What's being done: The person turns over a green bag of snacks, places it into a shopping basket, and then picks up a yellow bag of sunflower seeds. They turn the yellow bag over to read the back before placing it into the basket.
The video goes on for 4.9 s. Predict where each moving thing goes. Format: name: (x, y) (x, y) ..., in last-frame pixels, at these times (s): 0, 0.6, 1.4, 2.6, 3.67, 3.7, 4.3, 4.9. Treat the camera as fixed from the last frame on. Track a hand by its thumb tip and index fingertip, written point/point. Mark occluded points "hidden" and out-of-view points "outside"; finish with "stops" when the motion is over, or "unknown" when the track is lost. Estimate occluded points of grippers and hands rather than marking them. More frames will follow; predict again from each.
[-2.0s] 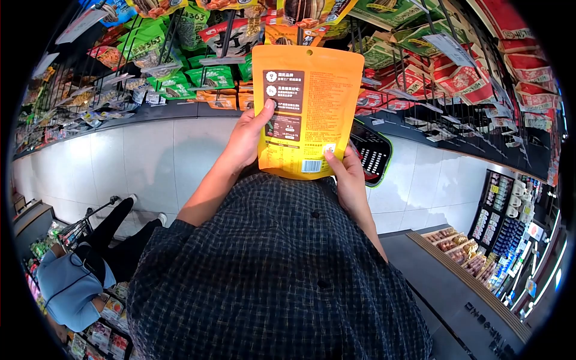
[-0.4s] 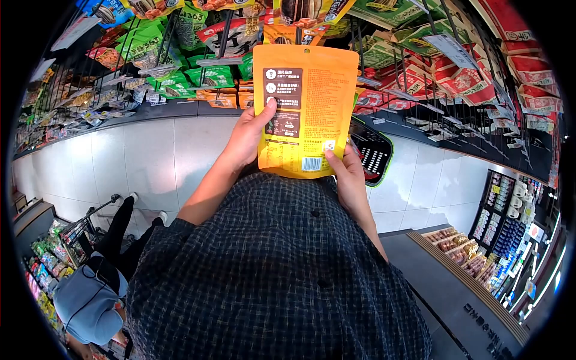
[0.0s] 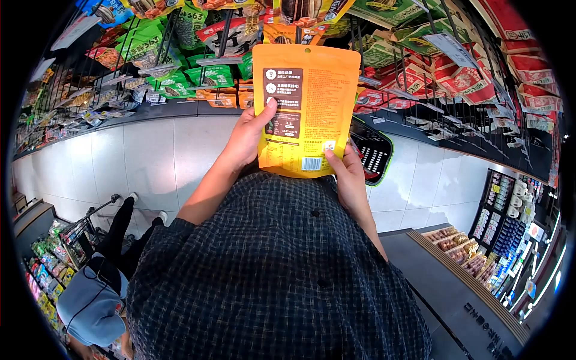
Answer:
yellow-orange bag of sunflower seeds: (304, 110) (303, 110) (305, 110) (305, 111) (320, 121) (321, 123) (327, 128) (320, 121)
right hand: (329, 150)/(326, 139) (354, 142)/(330, 137) (360, 139)/(338, 137) (342, 141)/(327, 132) unknown

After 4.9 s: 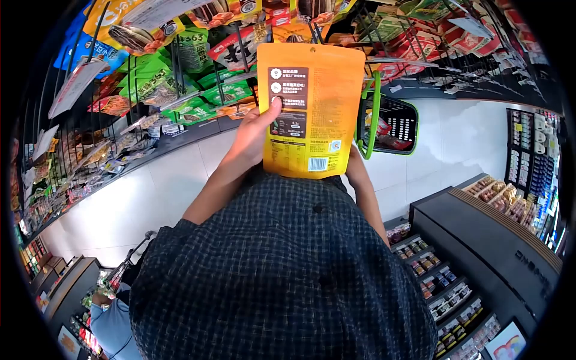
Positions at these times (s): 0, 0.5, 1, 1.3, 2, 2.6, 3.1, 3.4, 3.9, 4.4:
yellow-orange bag of sunflower seeds: (310, 110) (300, 108) (317, 91) (332, 92) (329, 95) (327, 98) (330, 96) (330, 96) (331, 102) (324, 99)
left hand: (278, 101)/(293, 100) (266, 103)/(281, 105) (301, 135)/(303, 119) (310, 132)/(311, 119) (307, 135)/(309, 123) (304, 151)/(307, 132) (303, 151)/(309, 131) (303, 157)/(307, 136) (305, 165)/(308, 144) (300, 164)/(304, 137)

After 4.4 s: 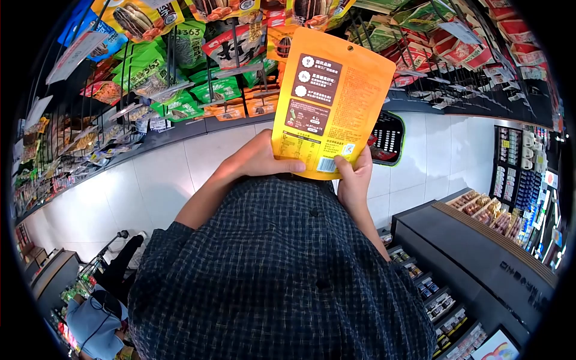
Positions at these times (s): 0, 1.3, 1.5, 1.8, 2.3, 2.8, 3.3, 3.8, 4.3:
yellow-orange bag of sunflower seeds: (330, 104) (326, 103) (326, 101) (325, 101) (326, 99) (323, 100) (322, 103) (347, 143) (327, 141)
left hand: (302, 168)/(306, 141) (298, 162)/(303, 142) (299, 161)/(303, 141) (300, 158)/(304, 140) (300, 156)/(306, 139) (298, 159)/(302, 141) (295, 155)/(298, 149) (311, 142)/(321, 111) (290, 121)/(306, 103)
right hand: (335, 157)/(348, 135) (332, 153)/(341, 135) (334, 149)/(341, 133) (345, 139)/(341, 129) (351, 136)/(343, 127) (349, 137)/(340, 127) (356, 136)/(342, 127) (354, 153)/(319, 169) (333, 144)/(296, 155)

